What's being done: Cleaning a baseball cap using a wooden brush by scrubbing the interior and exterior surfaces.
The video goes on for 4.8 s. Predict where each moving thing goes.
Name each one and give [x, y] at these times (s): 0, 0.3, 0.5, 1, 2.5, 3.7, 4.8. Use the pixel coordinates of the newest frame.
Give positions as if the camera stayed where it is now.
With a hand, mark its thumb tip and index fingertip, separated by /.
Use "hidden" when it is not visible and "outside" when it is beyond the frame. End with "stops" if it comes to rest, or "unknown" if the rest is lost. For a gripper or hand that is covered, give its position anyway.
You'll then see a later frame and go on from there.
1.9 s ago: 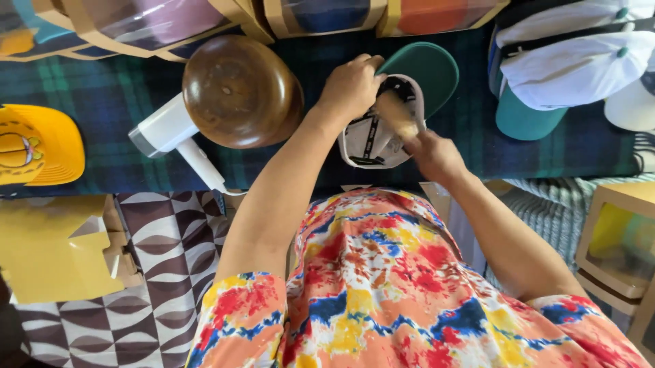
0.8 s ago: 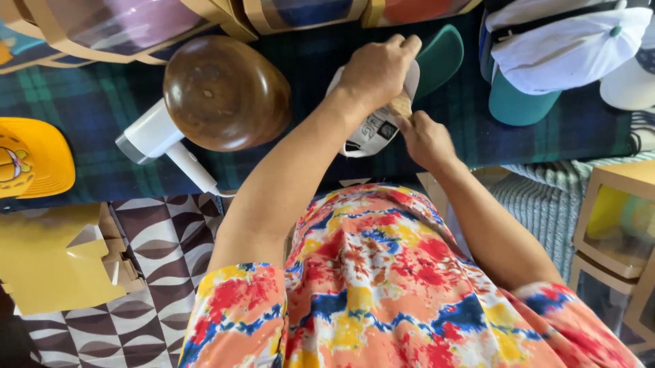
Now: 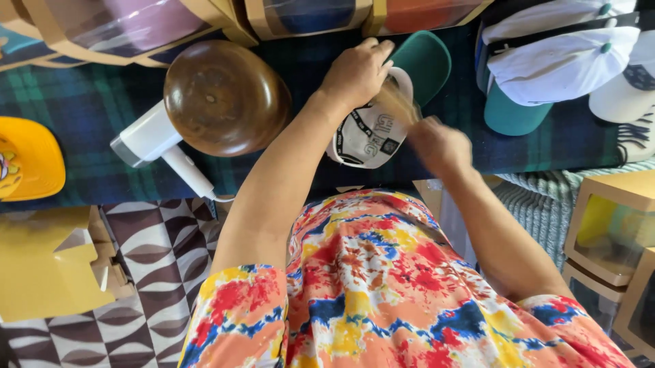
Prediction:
wooden brush: [401, 108] [405, 129] [382, 170] [389, 154] [362, 158] [372, 157] [377, 134]
left hand: [391, 63]/[393, 47] [399, 66]/[406, 65] [401, 65]/[405, 65] [404, 64]/[408, 58] [372, 77]/[379, 64] [394, 67]/[389, 72] [383, 66]/[383, 60]
right hand: [419, 136]/[419, 138] [415, 154]/[425, 156] [395, 181]/[409, 178] [399, 167]/[414, 167] [382, 168]/[372, 163] [394, 163]/[390, 157] [399, 152]/[394, 145]

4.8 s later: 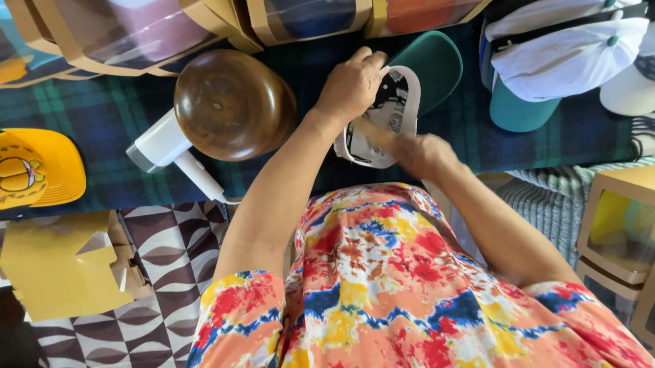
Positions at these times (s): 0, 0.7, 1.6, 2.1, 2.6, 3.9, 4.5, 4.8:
white baseball cap with green brim: [395, 102] [410, 111] [372, 99] [379, 106] [362, 96] [392, 117] [386, 136] [384, 136]
wooden brush: [381, 136] [407, 142] [418, 143] [425, 114] [361, 137] [379, 151] [369, 83] [377, 86]
left hand: [384, 70]/[384, 64] [398, 87]/[406, 76] [330, 103]/[322, 98] [327, 125]/[316, 110] [348, 151]/[341, 154] [350, 156]/[333, 135] [347, 163]/[337, 140] [345, 165]/[336, 140]
right hand: [403, 152]/[398, 146] [414, 159]/[422, 157] [435, 163]/[451, 170] [433, 137]/[447, 137] [371, 158]/[383, 160] [402, 160]/[407, 173] [389, 99]/[389, 109] [388, 100]/[397, 118]

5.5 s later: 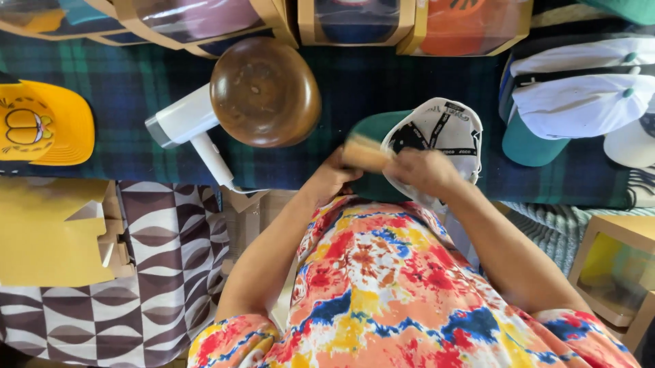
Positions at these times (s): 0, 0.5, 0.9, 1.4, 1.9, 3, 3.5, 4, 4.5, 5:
white baseball cap with green brim: [420, 148] [410, 159] [411, 163] [393, 113] [401, 114] [375, 136] [277, 195] [276, 109] [274, 110] [336, 136]
wooden brush: [372, 157] [421, 99] [402, 118] [465, 129] [401, 174] [399, 147] stops
left hand: [364, 175]/[359, 151] [371, 179]/[365, 156] [383, 144]/[379, 136] [362, 153]/[352, 137] [371, 158]/[361, 141] [368, 242]/[386, 222] [212, 164]/[226, 130] [217, 46]/[221, 41] [195, 81]/[216, 71] [269, 104]/[279, 99]
right hand: [384, 168]/[400, 167] [419, 119]/[428, 139] [407, 129]/[428, 143] [457, 147]/[456, 159] [409, 186]/[419, 187] [434, 91]/[430, 74] [316, 145]/[311, 122] [277, 35]/[287, 31] [311, 46]/[301, 53] [397, 109]/[387, 103]

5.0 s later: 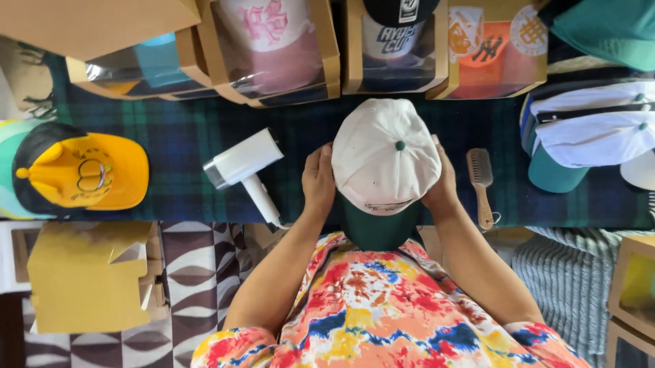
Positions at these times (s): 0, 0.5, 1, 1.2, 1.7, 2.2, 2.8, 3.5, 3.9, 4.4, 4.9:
wooden brush: [481, 182] [481, 182] [481, 182] [481, 182] [481, 182] [481, 182] [481, 182] [490, 170] [440, 180] [427, 119] [448, 94]
left hand: [328, 144]/[332, 139] [340, 199]/[340, 200] [358, 111]/[358, 113] [364, 112]/[361, 120] [356, 119]/[353, 127] [326, 162]/[330, 150] [349, 211]/[346, 203] [355, 211]/[355, 205] [352, 214]/[353, 210] [355, 212]/[352, 214] [354, 211]/[356, 208]
right hand: [438, 144]/[426, 138] [407, 204]/[408, 186] [392, 104]/[389, 104] [386, 108]/[386, 112] [378, 108]/[376, 111] [434, 137]/[408, 145] [409, 207]/[415, 193] [480, 189]/[490, 183] [457, 207]/[442, 196] [454, 157]/[452, 156] [461, 119]/[446, 109]

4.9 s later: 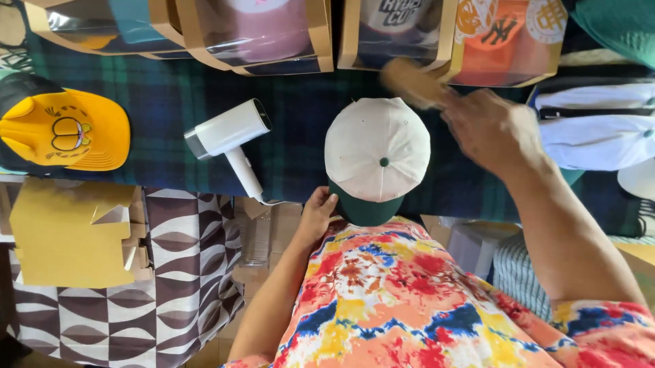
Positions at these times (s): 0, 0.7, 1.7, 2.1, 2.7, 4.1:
white baseball cap with green brim: [376, 159] [383, 158] [385, 152] [383, 153] [387, 153] [366, 158]
wooden brush: [420, 87] [527, 71] [538, 82] [588, 63] [532, 111] [500, 156]
left hand: [336, 194]/[339, 191] [388, 188]/[377, 176] [390, 189]/[375, 174] [391, 192]/[375, 176] [396, 189]/[380, 173] [338, 186]/[337, 182]
right hand: [450, 112]/[435, 98] [456, 139]/[454, 126] [456, 147]/[452, 133] [439, 164]/[426, 146] [446, 193]/[456, 170] [431, 191]/[425, 189]

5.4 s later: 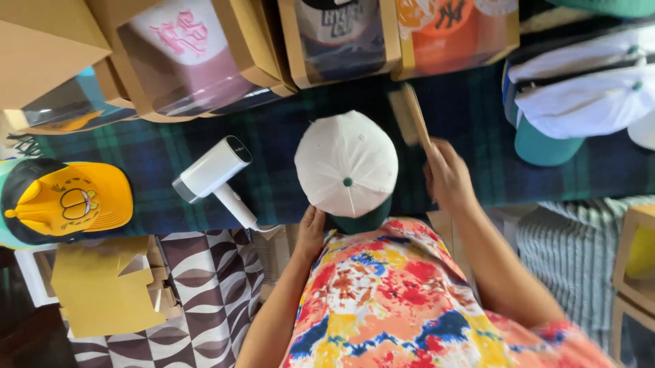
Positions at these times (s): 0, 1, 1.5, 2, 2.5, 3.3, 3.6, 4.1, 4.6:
white baseball cap with green brim: [347, 170] [339, 173] [338, 171] [341, 172] [343, 175] [333, 176] [339, 176] stops
wooden brush: [414, 123] [309, 143] [316, 99] [338, 104] [307, 121] [345, 190] [297, 202] [339, 195] [308, 192]
left hand: [322, 205]/[326, 198] [289, 161]/[288, 160] [301, 112]/[297, 121] [319, 120]/[310, 123] [294, 145]/[286, 144] [337, 218]/[326, 211] [294, 221]/[303, 226] [333, 227]/[321, 219] [307, 220]/[307, 212]
right hand: [431, 146]/[423, 146] [378, 187]/[376, 181] [360, 187]/[359, 180] [372, 183]/[372, 177] [377, 177]/[380, 174] [371, 162]/[367, 134] [372, 160]/[369, 132] [381, 163]/[370, 133] [375, 159]/[370, 134]

